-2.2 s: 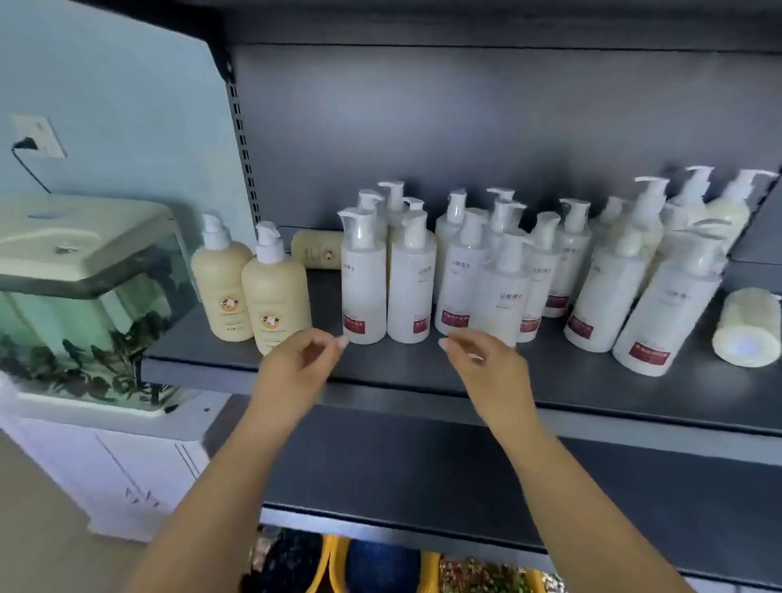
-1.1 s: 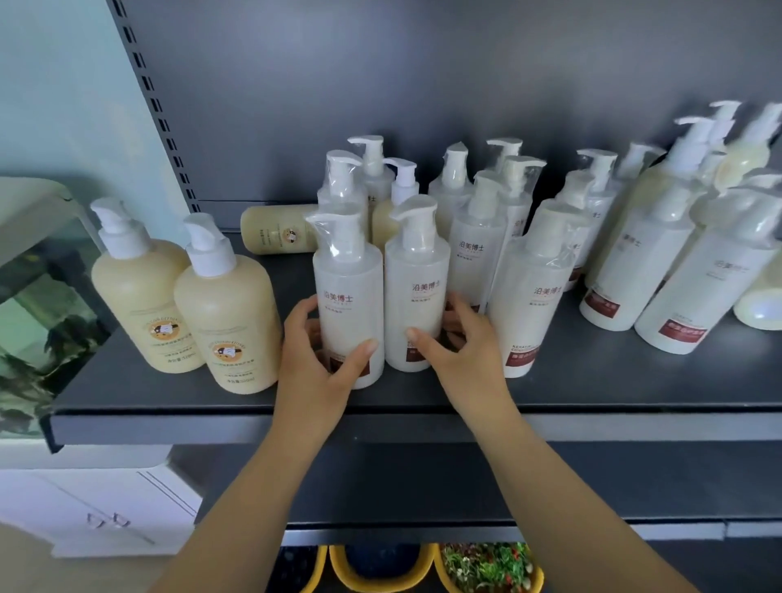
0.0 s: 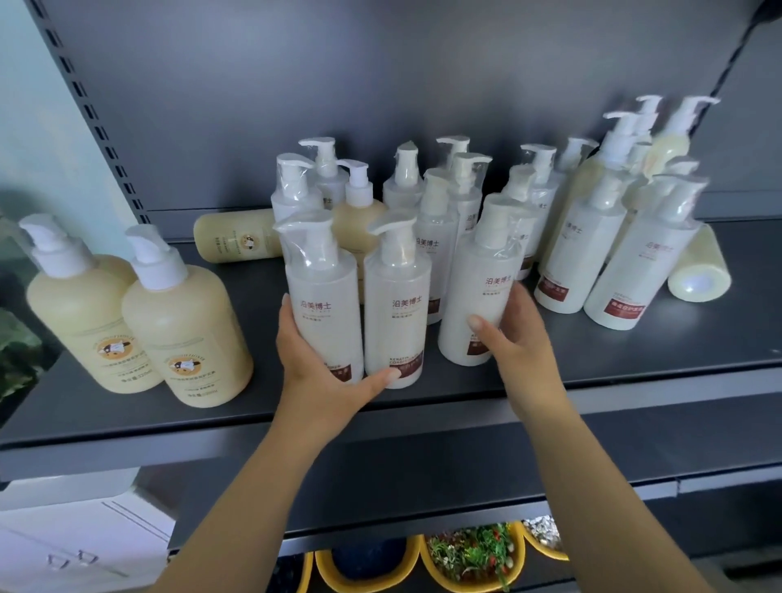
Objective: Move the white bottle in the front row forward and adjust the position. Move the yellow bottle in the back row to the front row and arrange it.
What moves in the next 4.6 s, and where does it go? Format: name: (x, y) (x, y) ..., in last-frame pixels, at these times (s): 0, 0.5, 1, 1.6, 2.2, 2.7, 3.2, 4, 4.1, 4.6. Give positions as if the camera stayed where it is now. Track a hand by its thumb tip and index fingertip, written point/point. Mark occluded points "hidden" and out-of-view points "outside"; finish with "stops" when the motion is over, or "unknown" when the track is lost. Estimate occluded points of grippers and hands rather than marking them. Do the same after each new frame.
white pump bottle with red label: (480, 293) (470, 307) (468, 330) stops
yellow pump bottle with round logo: (357, 226) (357, 226) (357, 226) (367, 233) (349, 160) (236, 95) (185, 232) (206, 258) (204, 256) (200, 275)
left hand: (393, 374)/(307, 285) (400, 362)/(315, 280) (335, 192)/(332, 162) (327, 209)/(338, 186) (192, 194)/(197, 171) (88, 152)/(82, 137) (78, 228)/(63, 199) (61, 233)/(38, 188) (75, 244)/(51, 192) (93, 197)/(79, 124)
right hand: (463, 316)/(480, 273) (450, 336)/(460, 296) (411, 111)/(408, 100) (355, 176)/(359, 180) (328, 50)/(359, 59) outside (123, 146)/(159, 150) (160, 198)/(186, 195) (139, 190)/(182, 190) (286, 148)/(290, 145)

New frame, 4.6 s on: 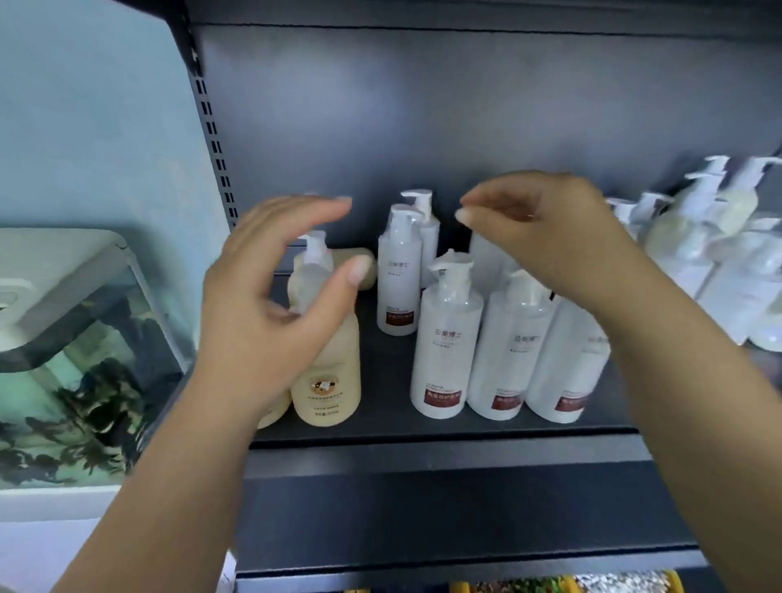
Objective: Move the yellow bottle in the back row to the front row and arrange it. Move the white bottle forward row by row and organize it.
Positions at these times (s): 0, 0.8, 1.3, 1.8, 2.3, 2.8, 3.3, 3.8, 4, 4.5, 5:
white pump bottle with red label: (446, 348) (446, 348) (446, 348) (449, 344) (473, 347) (465, 349) (470, 345) (482, 329) (501, 328) (543, 349) (523, 348)
white pump bottle with red label: (510, 352) (510, 352) (510, 352) (510, 352) (532, 350) (541, 347) (541, 347) (533, 345) (548, 346) (578, 352) (558, 344)
white pump bottle with red label: (572, 361) (575, 345) (582, 344) (629, 345) (629, 345) (629, 345) (629, 345) (629, 345) (629, 345) (626, 346) (637, 346)
white pump bottle with red label: (602, 298) (602, 298) (606, 307) (640, 342) (649, 342) (666, 342) (667, 345) (651, 339) (671, 339) (700, 347) (715, 353)
left hand: (354, 247)/(348, 194) (588, 393)/(555, 356) (588, 395)/(566, 357) (520, 378)/(403, 326) (541, 375)/(467, 311) (510, 374)/(451, 320) (511, 395)/(456, 313) (551, 382)/(451, 309) (581, 368)/(446, 304) (619, 269)/(534, 264) (568, 244)/(495, 263)
right hand: (452, 207)/(445, 203) (619, 340)/(603, 323) (595, 320)/(589, 292) (611, 374)/(614, 312) (609, 368)/(622, 320) (624, 358)/(646, 319) (618, 369)/(661, 318) (624, 376)/(628, 319) (653, 353)/(686, 274) (612, 275)/(675, 273) (618, 267)/(689, 273)

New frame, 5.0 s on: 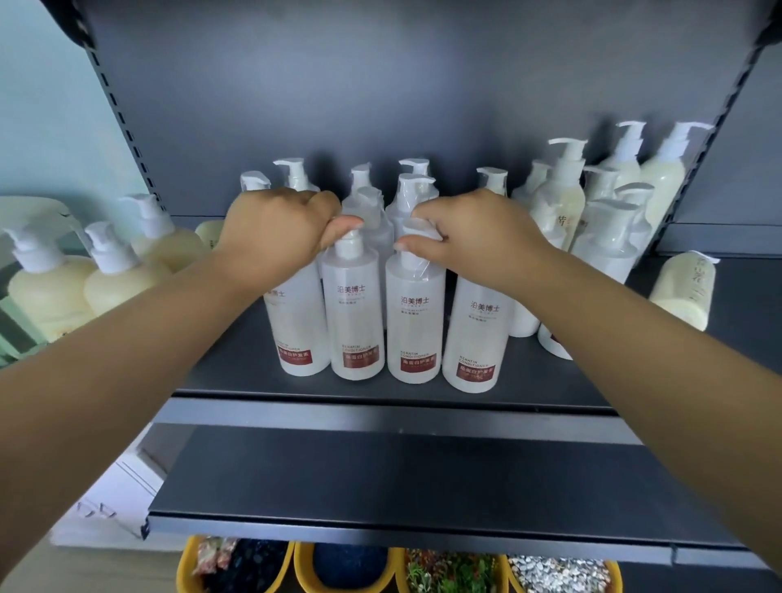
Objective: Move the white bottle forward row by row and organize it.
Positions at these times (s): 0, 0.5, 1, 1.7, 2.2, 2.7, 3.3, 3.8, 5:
white pump bottle with red label: (263, 218) (263, 218) (263, 218) hidden hidden hidden (252, 239) (257, 244) (268, 209)
white pump bottle with red label: (375, 235) (375, 235) (375, 235) (375, 235) (375, 235) (375, 235) (359, 231) (347, 237) (377, 233)
left hand: (355, 209)/(306, 229) (318, 184)/(327, 197) (287, 252)/(288, 249) (358, 207)/(352, 180) (348, 234)/(357, 215) (336, 195)/(343, 174) (245, 182)/(252, 173) (264, 200)/(279, 189) (278, 163)/(285, 160)
right hand: (393, 233)/(447, 239) (423, 219)/(428, 173) (463, 265)/(471, 255) (476, 272)/(468, 237) (412, 232)/(439, 225) (401, 232)/(422, 226) (368, 204)/(340, 189) (344, 210)/(349, 204) (355, 197)/(370, 210)

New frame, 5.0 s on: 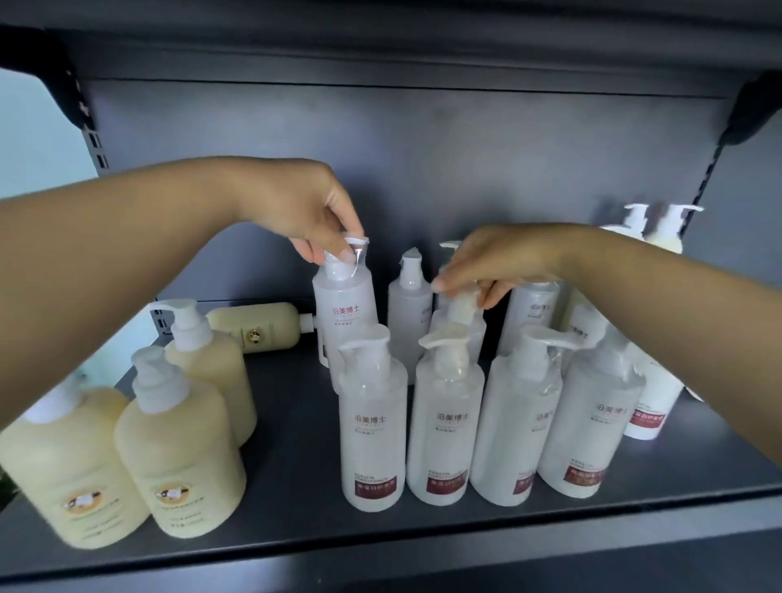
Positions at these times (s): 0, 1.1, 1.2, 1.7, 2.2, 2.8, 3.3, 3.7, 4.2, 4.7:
white pump bottle with red label: (346, 312) (349, 321) (352, 327) (365, 341) (376, 333) stops
white pump bottle with red label: (458, 328) (430, 300) (430, 315) (434, 341) (436, 333) stops
white pump bottle with red label: (409, 312) (409, 312) (409, 312) (409, 312) (409, 312) (409, 308) (434, 240) (507, 266) (522, 316) (509, 339)
white pump bottle with red label: (473, 309) (473, 309) (473, 309) (473, 309) (473, 309) (472, 329) (535, 242) (578, 275) (564, 326) (558, 341)
left hand: (354, 262)/(364, 258) (372, 272)/(368, 255) (371, 282)/(368, 267) (385, 309)/(383, 293) (409, 249)/(397, 258) (430, 270)/(426, 254) (438, 174)/(455, 161) (520, 176)/(525, 160) (538, 273)/(546, 243) (520, 318)/(536, 294)
right hand: (435, 292)/(448, 304) (424, 241)/(422, 236) (419, 259)/(429, 257) (419, 302)/(446, 308) (458, 243)/(462, 251) (460, 279)/(486, 284) (552, 129)/(560, 147) (579, 174)/(579, 183) (549, 277)/(569, 291) (554, 301)/(546, 301)

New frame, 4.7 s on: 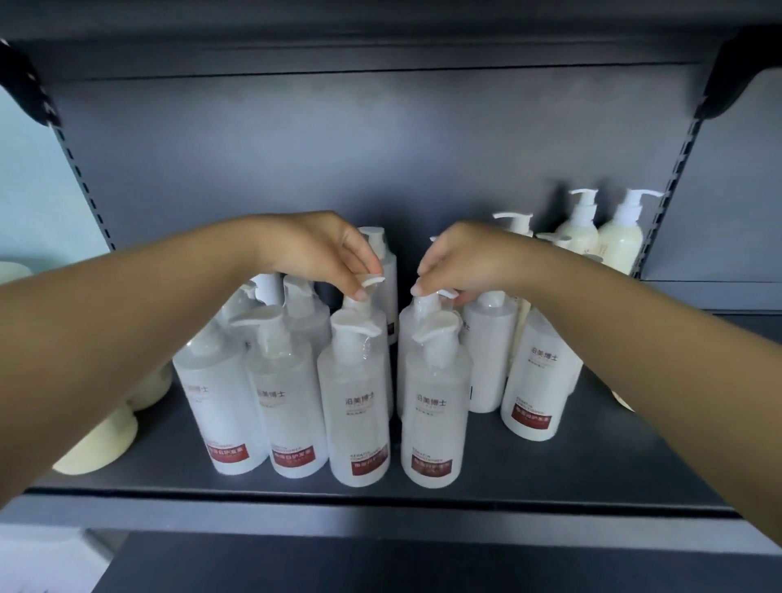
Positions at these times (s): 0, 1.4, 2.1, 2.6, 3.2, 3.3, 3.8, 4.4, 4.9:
white pump bottle with red label: (489, 348) (491, 348) (453, 192) (285, 180) (248, 250) (254, 265) (253, 287) (262, 286) (265, 286)
white pump bottle with red label: (541, 373) (546, 371) (577, 195) (390, 164) (321, 252) (317, 266) (315, 289) (320, 288) (318, 283)
left hand: (367, 304)/(387, 280) (513, 296)/(520, 275) (464, 70)/(469, 47) (285, 61)/(284, 30) (253, 196)/(264, 168) (259, 223)/(274, 199) (263, 268)/(271, 259) (261, 265)/(274, 254) (258, 244)/(258, 244)
right hand: (411, 289)/(418, 289) (549, 291)/(551, 300) (627, 66)/(625, 51) (408, 68)/(405, 57) (299, 192)/(305, 199) (301, 217)/(315, 227) (307, 262)/(310, 268) (300, 252)/(315, 264) (358, 234)/(370, 238)

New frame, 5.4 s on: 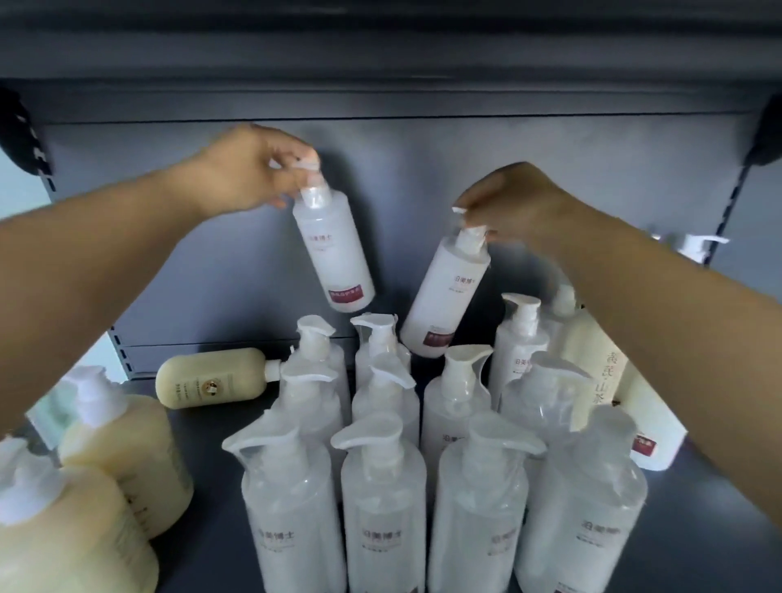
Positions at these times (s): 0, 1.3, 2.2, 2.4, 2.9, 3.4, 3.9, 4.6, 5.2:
white pump bottle with red label: (334, 248) (434, 351) stops
white pump bottle with red label: (445, 293) (501, 366) (510, 358) (506, 367) stops
white pump bottle with red label: (518, 352) hidden hidden hidden (518, 343) (504, 306) (478, 250) (382, 228) (316, 296)
white pump bottle with red label: (651, 428) (651, 428) (651, 428) (651, 428) (651, 428) (655, 402) (683, 346) (589, 205) (394, 280)
left hand: (319, 176)/(321, 161) (461, 330)/(451, 321) (452, 319)/(460, 316) (455, 320)/(456, 319) (548, 303)/(539, 288) (522, 254)/(527, 245) (502, 157)/(492, 137) (387, 141)/(380, 118) (331, 242)/(324, 226)
right hand: (462, 220)/(453, 208) (482, 310)/(486, 322) (509, 316)/(504, 314) (497, 332)/(497, 335) (628, 251)/(611, 244) (650, 319)/(652, 297) (720, 261)/(732, 237) (591, 153)/(578, 126) (370, 215)/(364, 194)

